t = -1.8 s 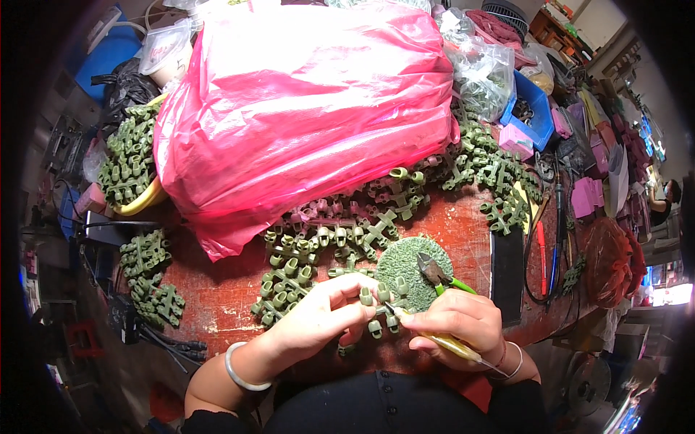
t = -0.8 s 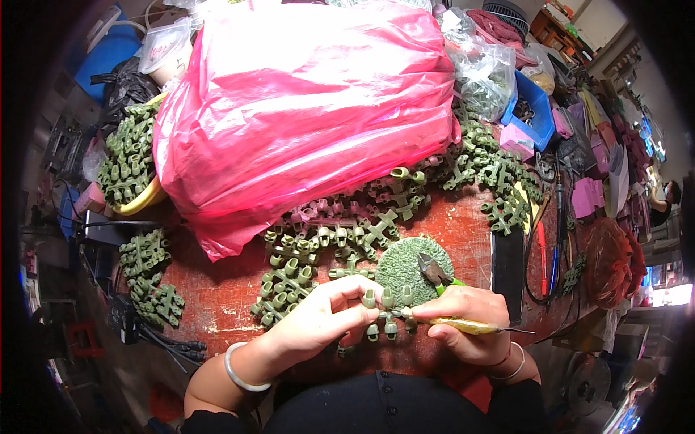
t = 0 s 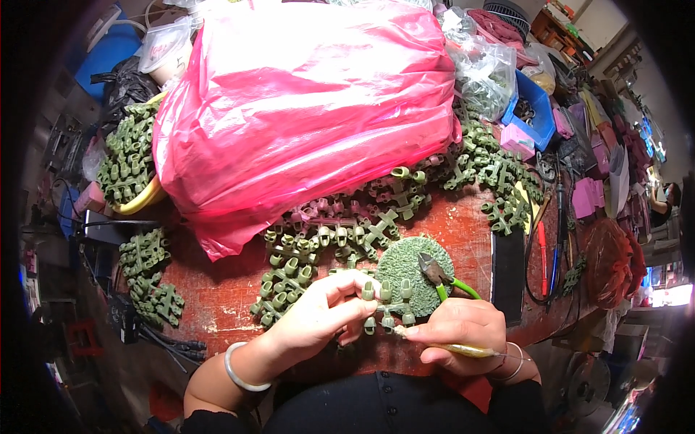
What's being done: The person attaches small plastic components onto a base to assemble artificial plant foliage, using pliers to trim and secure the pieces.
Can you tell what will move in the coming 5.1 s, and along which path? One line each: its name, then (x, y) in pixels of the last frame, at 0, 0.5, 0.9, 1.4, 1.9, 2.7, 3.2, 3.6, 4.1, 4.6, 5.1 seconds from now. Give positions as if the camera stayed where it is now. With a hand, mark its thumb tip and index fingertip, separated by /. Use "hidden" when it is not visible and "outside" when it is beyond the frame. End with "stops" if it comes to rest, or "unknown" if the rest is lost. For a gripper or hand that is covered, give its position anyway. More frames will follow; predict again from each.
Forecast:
green plastic sprig with cup-shaped parts: (387, 307) (386, 308) (387, 308) (386, 308) (385, 305) (385, 303) (385, 302) (385, 302) (385, 301) (386, 303) (390, 289)
yellow-handled craft knife: (456, 347) (451, 338) (448, 339) (442, 340) (430, 340) (425, 340) (423, 341) (422, 341) (421, 341) (448, 343) (460, 323)
left hand: (375, 305)/(378, 297) (375, 305)/(378, 298) (374, 304)/(378, 297) (376, 302)/(380, 296) (375, 301)/(378, 293) (372, 304)/(377, 295) (372, 304)/(375, 295) (371, 304)/(375, 294) (371, 304)/(376, 293) (373, 298)/(379, 293) (384, 318)/(388, 273)
right hand: (414, 365)/(411, 334) (410, 342)/(411, 317) (408, 340)/(406, 318) (405, 343)/(404, 319) (404, 342)/(394, 318) (403, 343)/(390, 319) (402, 344)/(390, 318) (401, 344)/(390, 319) (402, 343)/(389, 318) (412, 350)/(404, 322) (424, 332)/(413, 311)

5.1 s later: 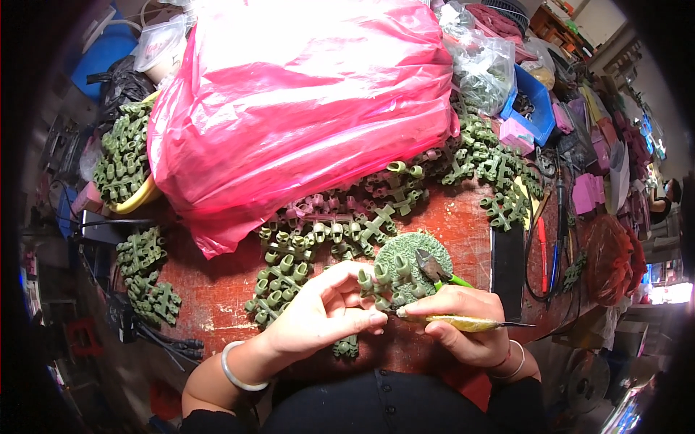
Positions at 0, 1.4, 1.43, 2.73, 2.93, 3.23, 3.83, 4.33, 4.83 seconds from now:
yellow-handled craft knife: (458, 321) (448, 324) (445, 323) (409, 328) stops
left hand: (382, 316)/(386, 270) (373, 301)/(376, 274) (373, 300)/(376, 273) (369, 290)/(372, 288) unknown
right hand: (421, 330)/(411, 309) (427, 335)/(407, 309) (429, 345)/(406, 318) (396, 346)/(377, 326) (402, 342)/(377, 325) (403, 340)/(377, 325) (404, 339)/(377, 323) stops

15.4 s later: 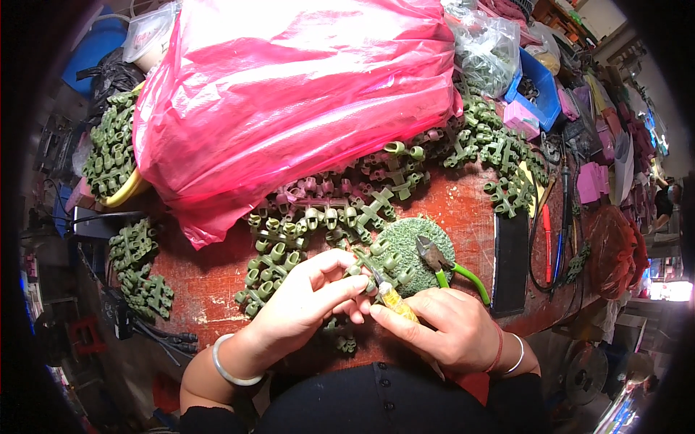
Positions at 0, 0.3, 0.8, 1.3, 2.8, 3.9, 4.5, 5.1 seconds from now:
green plastic sprig with cup-shaped parts: (379, 268) (379, 268) (379, 267) (375, 266) (368, 287) stops
yellow-handled craft knife: (408, 318) (408, 318) (407, 317) (421, 321) (460, 310) (447, 326) (449, 341) (438, 353)
left hand: (361, 280)/(366, 274) (361, 280)/(367, 272) (361, 281)/(369, 270) (355, 274)/(362, 267) (366, 285)/(376, 265) (364, 294)/(372, 278) stops

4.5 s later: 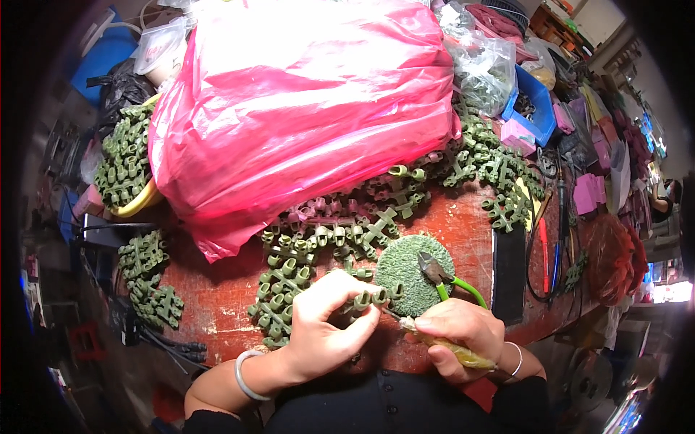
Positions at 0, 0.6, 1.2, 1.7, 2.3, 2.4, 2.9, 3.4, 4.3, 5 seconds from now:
green plastic sprig with cup-shaped parts: (374, 298) (373, 301) (372, 300) (371, 300) (372, 302) (368, 299) (367, 297) (370, 301) (384, 311) (390, 319)
yellow-handled craft knife: (448, 347) (438, 359) (428, 360) (452, 343) (465, 324) (454, 346) (464, 315) (455, 337) (465, 316) (455, 343)
right hand: (418, 346)/(414, 315) (408, 353)/(399, 327) (402, 360)/(395, 332) (417, 349)/(414, 319) (436, 325)/(428, 301) (421, 341)/(409, 323) (433, 315)/(433, 288) (416, 339)/(415, 309) (428, 323)/(430, 300) (417, 363)/(411, 338)

